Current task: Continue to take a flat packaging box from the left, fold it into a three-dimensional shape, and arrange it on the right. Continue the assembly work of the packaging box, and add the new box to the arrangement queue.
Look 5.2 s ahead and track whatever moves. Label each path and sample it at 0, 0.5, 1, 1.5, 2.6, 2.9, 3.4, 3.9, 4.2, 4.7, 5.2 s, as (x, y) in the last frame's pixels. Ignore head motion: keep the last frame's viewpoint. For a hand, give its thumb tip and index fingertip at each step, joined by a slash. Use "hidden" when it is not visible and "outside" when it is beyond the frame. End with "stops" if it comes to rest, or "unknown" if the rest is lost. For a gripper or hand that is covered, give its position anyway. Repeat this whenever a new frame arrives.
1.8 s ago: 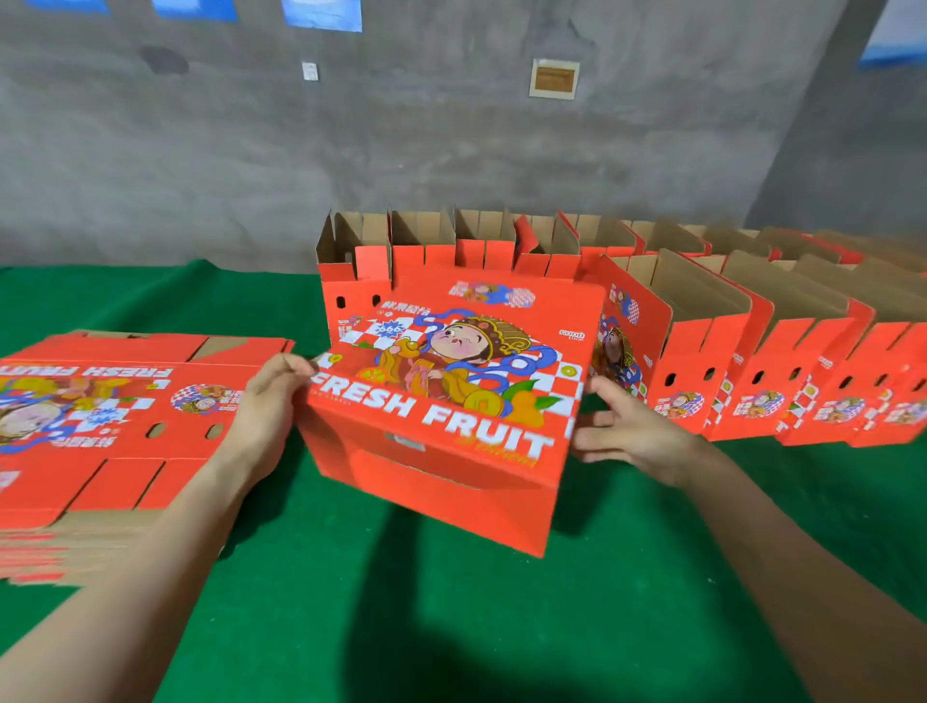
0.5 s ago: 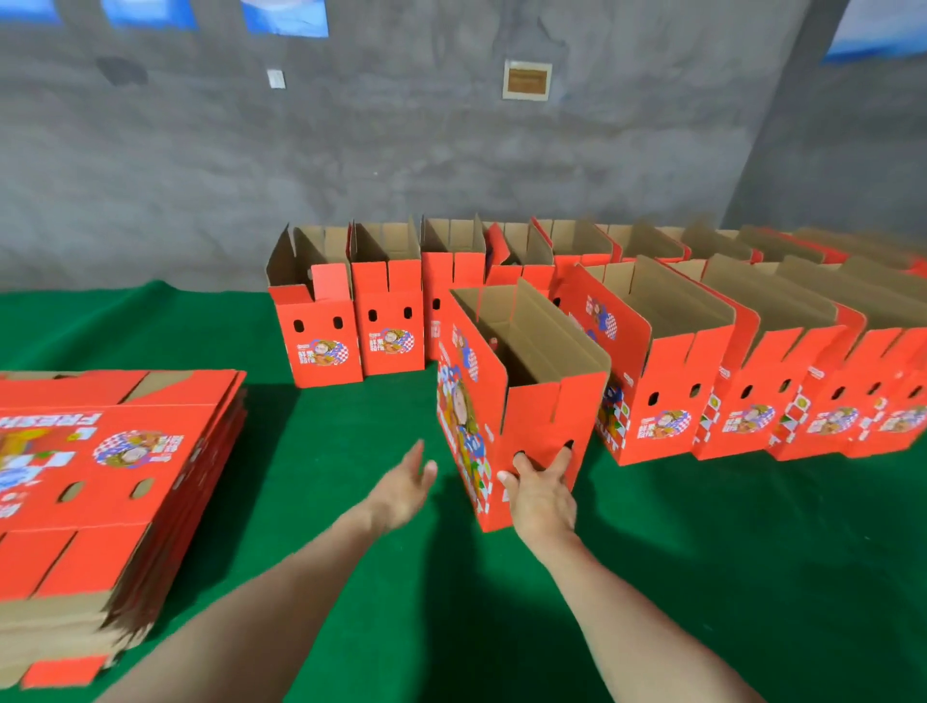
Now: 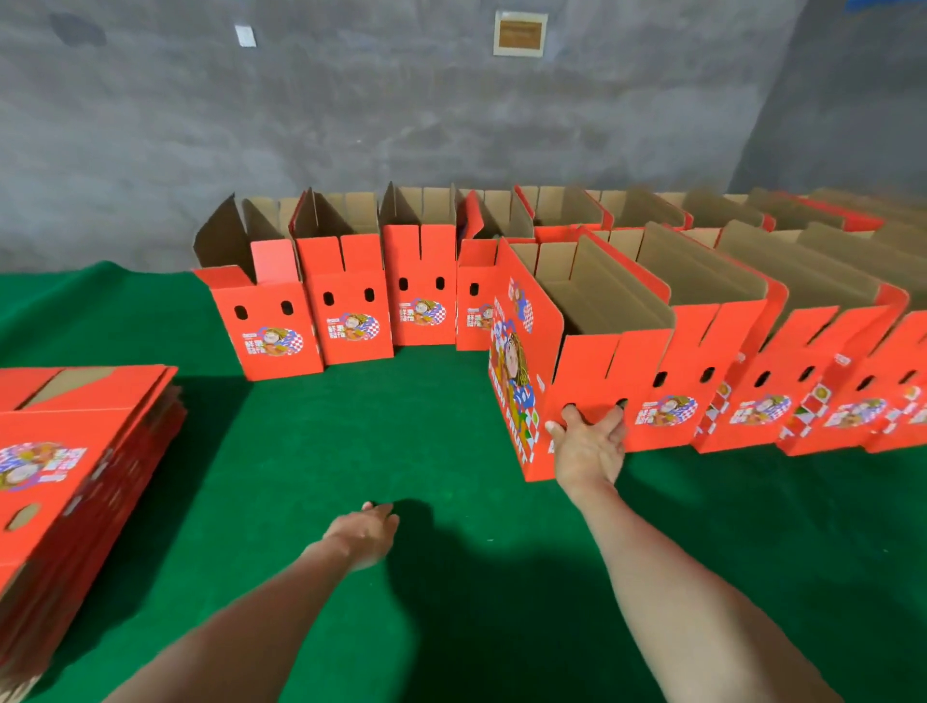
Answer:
red fruit packaging box: (51, 464) (51, 464) (51, 464) (51, 464) outside outside (294, 476) (345, 480) (347, 512) (318, 499) (349, 501)
left hand: (391, 510)/(385, 498) (391, 517)/(382, 490) (385, 515)/(371, 488) (304, 511)/(286, 467) (7, 602)/(17, 569) outside/(15, 571) outside (4, 461)/(23, 436) (0, 487)/(8, 465) outside (20, 397)/outside
right hand: (553, 419)/(568, 414) (499, 422)/(480, 385) (512, 415)/(515, 404) (332, 464)/(328, 451) (154, 584)/(155, 604) (151, 528)/(132, 532) (467, 441)/(468, 429) (403, 394)/(426, 356) (377, 419)/(382, 412) (386, 353)/(415, 428) (393, 378)/(430, 420)

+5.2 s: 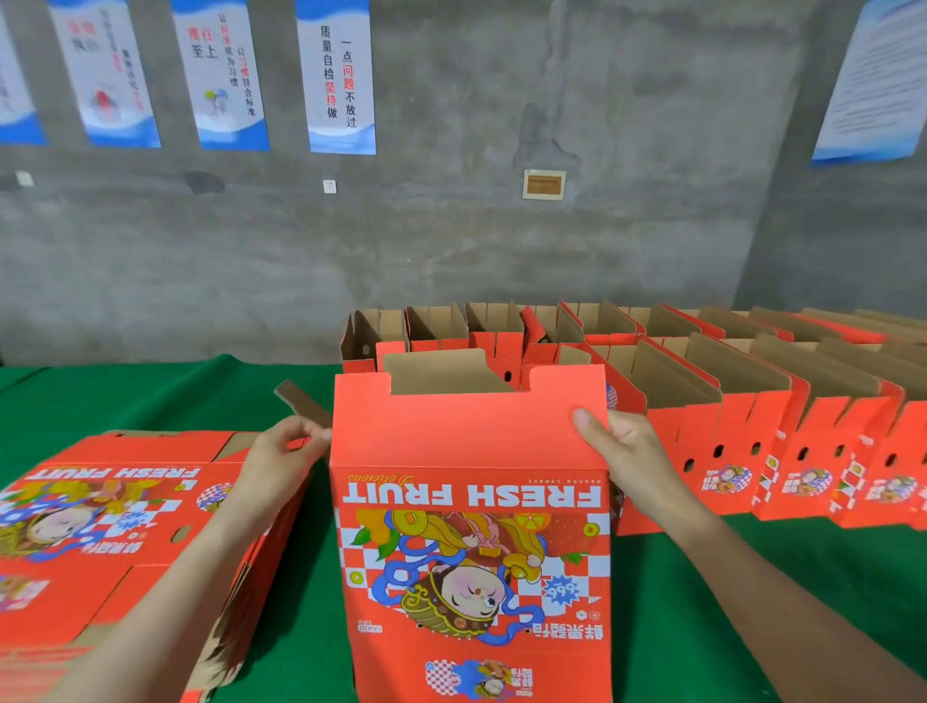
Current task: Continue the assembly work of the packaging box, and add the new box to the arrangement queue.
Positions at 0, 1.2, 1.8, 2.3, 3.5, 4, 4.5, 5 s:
red fruit packaging box: (471, 536) (498, 562) (496, 556) (488, 562) (491, 567) stops
left hand: (330, 431)/(323, 448) (407, 478)/(370, 471) (405, 484)/(369, 429) (419, 439)/(415, 424) (429, 460)/(419, 420) (443, 492)/(418, 426) (447, 497)/(423, 431) (382, 458)/(392, 473)
right hand: (576, 415)/(575, 449) (595, 480)/(632, 509) (493, 471)/(504, 423) (501, 462)/(507, 433) (589, 483)/(585, 494) (541, 468)/(537, 427) (538, 471)/(536, 424) (576, 423)/(574, 411)

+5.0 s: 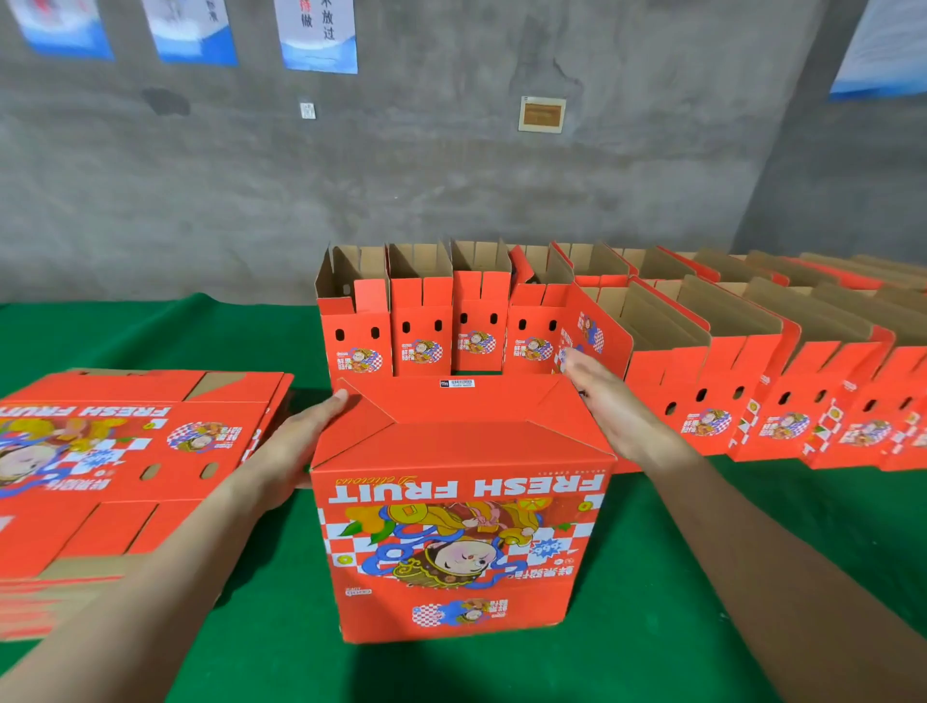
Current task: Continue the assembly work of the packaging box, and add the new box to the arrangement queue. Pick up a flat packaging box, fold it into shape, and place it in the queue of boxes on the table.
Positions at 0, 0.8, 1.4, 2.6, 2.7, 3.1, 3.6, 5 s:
red fruit packaging box: (461, 510) (414, 504) (460, 506) (579, 346) (586, 341) (615, 337) (638, 346) (580, 313)
red fruit packaging box: (101, 457) (101, 457) (101, 457) (101, 457) (101, 457) (101, 457) (101, 457) (43, 557)
left hand: (352, 397)/(364, 412) (284, 399)/(295, 417) (397, 442)/(397, 420) (480, 434)/(478, 427) (466, 461)/(459, 456) (455, 482)/(442, 475) (454, 485)/(442, 480) (219, 549)/(201, 497)
right hand: (557, 362)/(557, 351) (540, 398)/(531, 395) (499, 499)/(493, 442) (577, 483)/(534, 424) (590, 471)/(547, 415) (596, 454)/(556, 401) (621, 453)/(579, 401) (302, 513)/(305, 535)

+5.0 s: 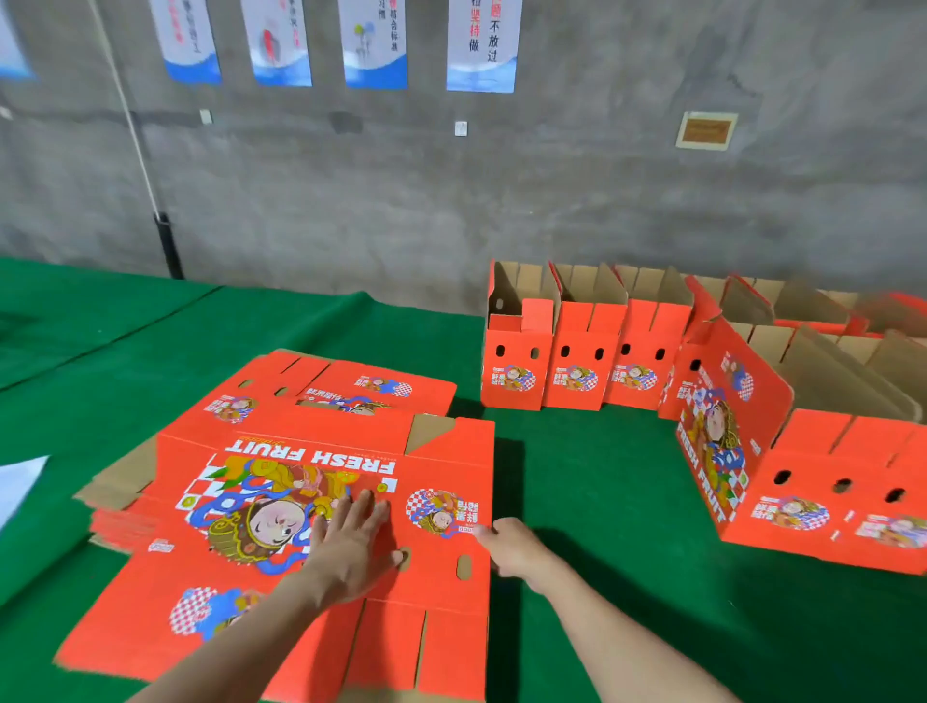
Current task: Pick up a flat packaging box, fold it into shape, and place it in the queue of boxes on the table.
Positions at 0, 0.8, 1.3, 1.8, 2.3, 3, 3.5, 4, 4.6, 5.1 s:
red fruit packaging box: (311, 536) (534, 516) (579, 506) (573, 530) (569, 509) (584, 532) (579, 544) (578, 554) (584, 560) (576, 554)
left hand: (401, 549)/(386, 493) (399, 406)/(400, 397) (529, 421)/(538, 408) (466, 381)/(527, 431) (466, 400)/(512, 417) (496, 448)/(480, 407) (530, 453)/(473, 410) (553, 468)/(498, 380) (594, 466)/(593, 426) (573, 444)/(571, 399)
right hand: (475, 531)/(480, 556) (765, 505)/(765, 499) (764, 446)/(791, 419) (814, 455)/(784, 448) (918, 471)/(846, 459) (805, 468)/(801, 499) (788, 480)/(779, 480) (748, 486)/(760, 401) (664, 486)/(678, 409) (750, 438)/(801, 353)

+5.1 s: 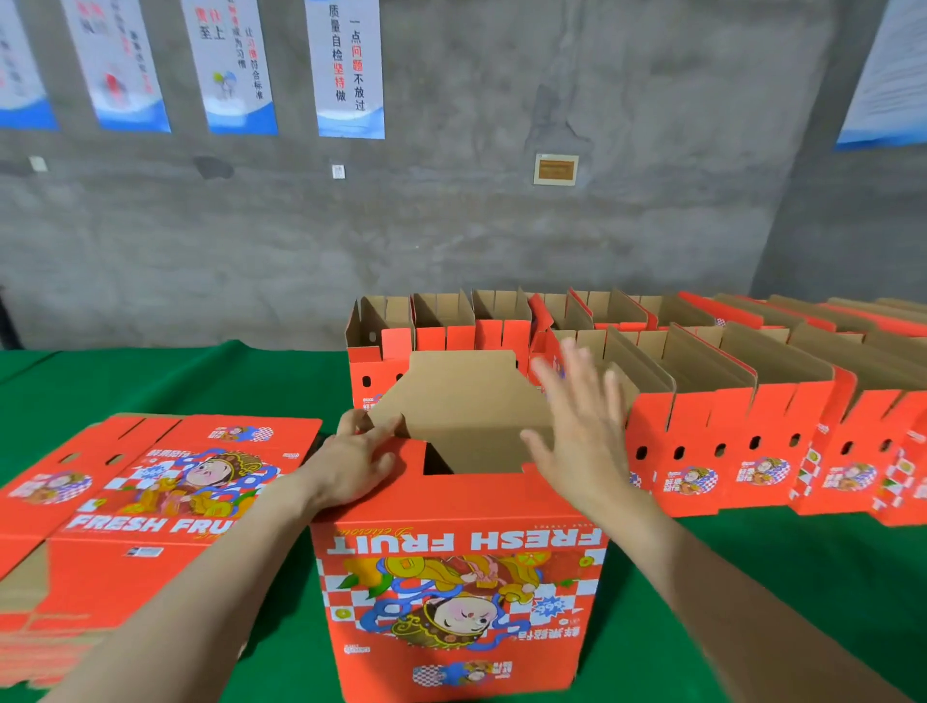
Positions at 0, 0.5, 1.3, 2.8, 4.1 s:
red fruit packaging box: (463, 565) (463, 564) (470, 561) (459, 567) (498, 454)
left hand: (396, 456)/(398, 415) (400, 455)/(402, 414) (432, 466)/(413, 445) (377, 455)/(352, 427) (348, 470)/(332, 442)
right hand: (523, 424)/(541, 349) (539, 476)/(525, 436) (536, 448)/(536, 422) (575, 499)/(570, 546) (500, 525)/(516, 473)

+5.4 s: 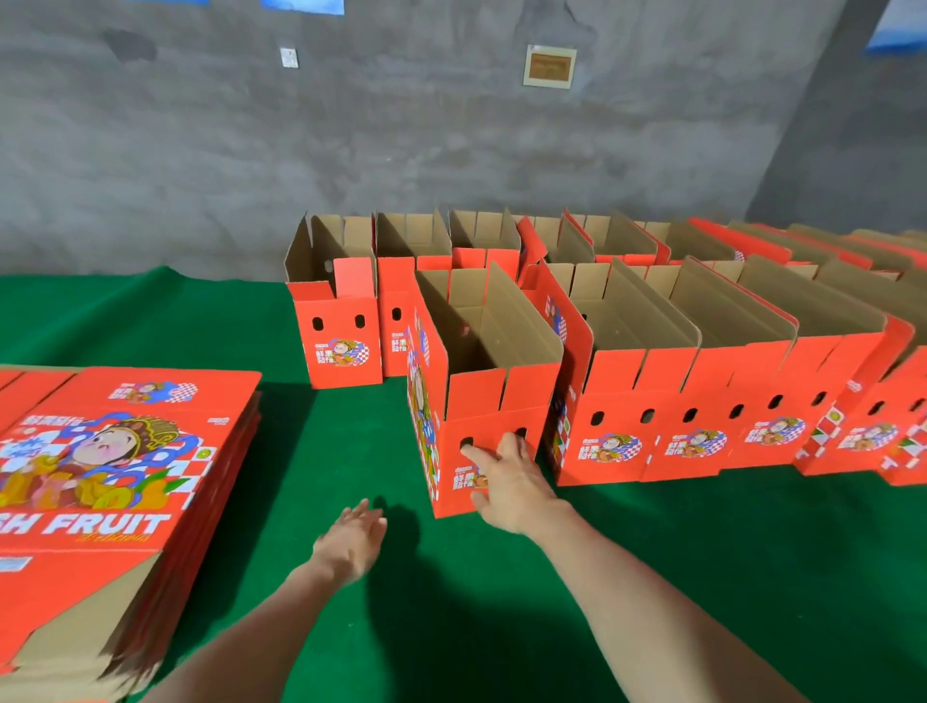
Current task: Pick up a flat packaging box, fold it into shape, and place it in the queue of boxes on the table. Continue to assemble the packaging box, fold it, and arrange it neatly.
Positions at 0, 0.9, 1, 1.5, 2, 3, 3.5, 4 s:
red fruit packaging box: (481, 388) (558, 370) stops
red fruit packaging box: (72, 486) (72, 486) (72, 486) (72, 486) (72, 486) (160, 590) (339, 458) (383, 464)
left hand: (380, 517)/(376, 504) (387, 540)/(392, 513) (390, 542)/(393, 510) (392, 540)/(397, 509) (275, 472)/(266, 440) (127, 622)/(143, 560) (132, 620)/(205, 509) (346, 381)/(311, 373)
right hand: (472, 492)/(463, 439) (547, 457)/(536, 404) (545, 463)/(535, 404) (514, 418)/(488, 357) (469, 399)/(461, 351) (297, 553)/(287, 570) (469, 476)/(473, 502) (573, 403)/(569, 395)

